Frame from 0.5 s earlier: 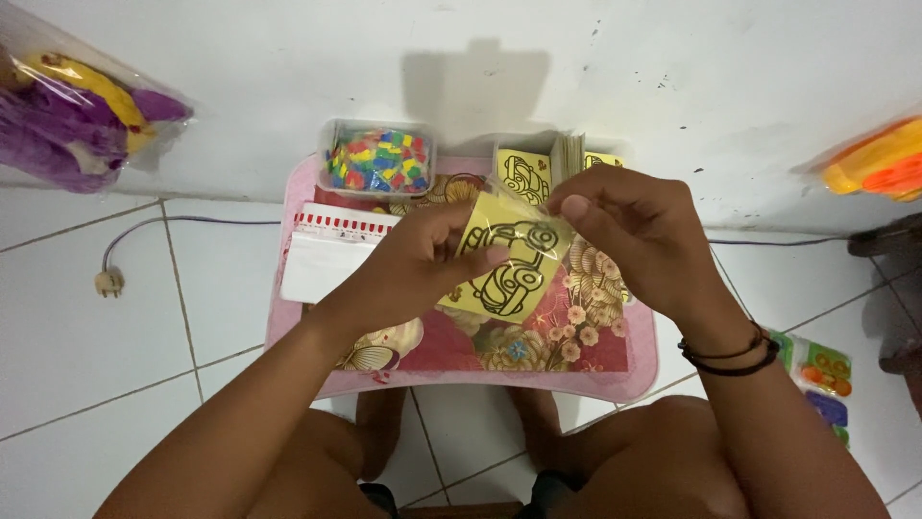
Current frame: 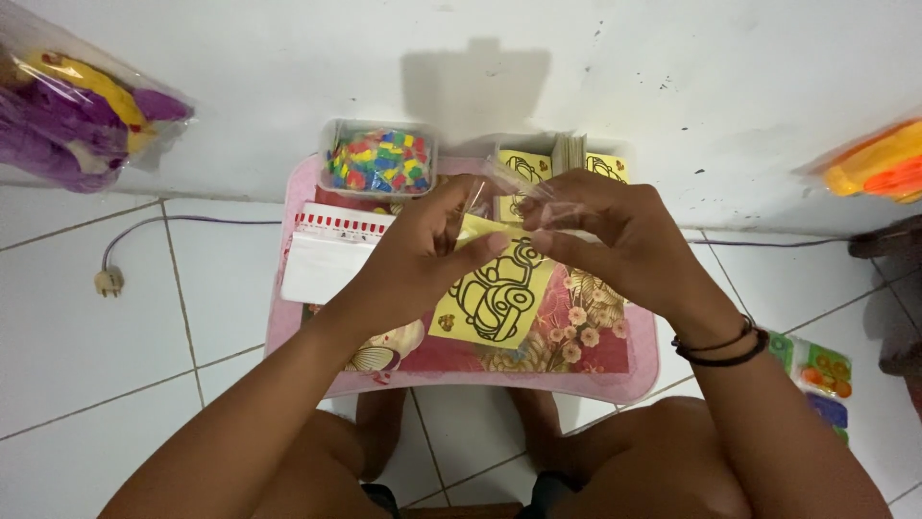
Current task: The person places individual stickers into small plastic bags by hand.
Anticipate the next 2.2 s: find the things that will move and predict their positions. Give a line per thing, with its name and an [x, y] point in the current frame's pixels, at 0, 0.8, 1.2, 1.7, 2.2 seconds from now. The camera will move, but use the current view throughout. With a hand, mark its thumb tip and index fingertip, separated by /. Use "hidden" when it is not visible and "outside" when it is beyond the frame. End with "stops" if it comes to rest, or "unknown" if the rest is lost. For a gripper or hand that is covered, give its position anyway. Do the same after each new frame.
yellow car sticker card: [493, 283] [490, 290] [503, 255] stops
small clear plastic bag: [530, 202] [525, 224] [574, 198] [570, 194] [556, 189]
left hand: [510, 235]/[522, 199] [507, 241]/[513, 196] [507, 274]/[498, 187] [492, 271]/[511, 204] [490, 262]/[508, 207]
right hand: [532, 239]/[521, 215] [515, 257]/[518, 251] [543, 214]/[539, 226] [537, 231]/[543, 233] [540, 214]/[558, 233]

